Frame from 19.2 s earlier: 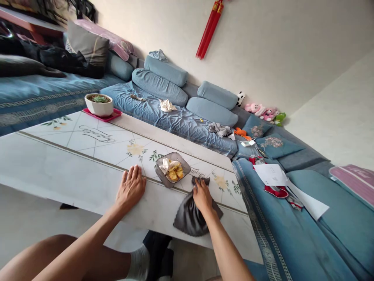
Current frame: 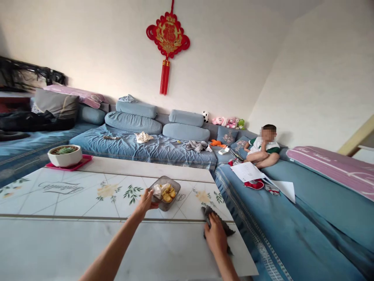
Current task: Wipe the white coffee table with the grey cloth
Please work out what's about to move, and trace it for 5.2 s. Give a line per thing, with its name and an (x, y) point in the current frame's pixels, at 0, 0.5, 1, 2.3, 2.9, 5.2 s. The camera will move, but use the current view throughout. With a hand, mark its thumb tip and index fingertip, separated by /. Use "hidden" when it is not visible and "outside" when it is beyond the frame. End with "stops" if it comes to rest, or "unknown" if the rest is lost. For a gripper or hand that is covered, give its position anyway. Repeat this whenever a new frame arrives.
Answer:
dark grey cloth: (217, 226) (193, 213) (175, 241) (144, 203) (129, 248) (100, 276)
translucent square container with food scraps: (165, 193) (189, 185) stops
left hand: (153, 188)/(153, 189) (174, 209)/(169, 198) outside/(87, 265) outside outside outside/(82, 268)
right hand: (204, 227)/(202, 216) (183, 217)/(181, 208) (161, 250)/(157, 236) (135, 210)/(135, 202) (119, 246)/(121, 236) unknown

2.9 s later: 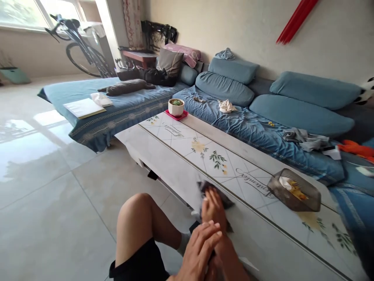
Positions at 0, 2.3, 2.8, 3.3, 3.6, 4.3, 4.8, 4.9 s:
dark grey cloth: (213, 201) (195, 204) (188, 199) (195, 202) (167, 177) (220, 223) (202, 209) (217, 221)
left hand: (215, 257)/(219, 233) (185, 205)/(187, 192) (178, 197)/(181, 190) (183, 202)/(188, 194) (174, 184)/(178, 179) (204, 221)/(213, 213) (199, 204)/(199, 210) (213, 218)/(210, 222)

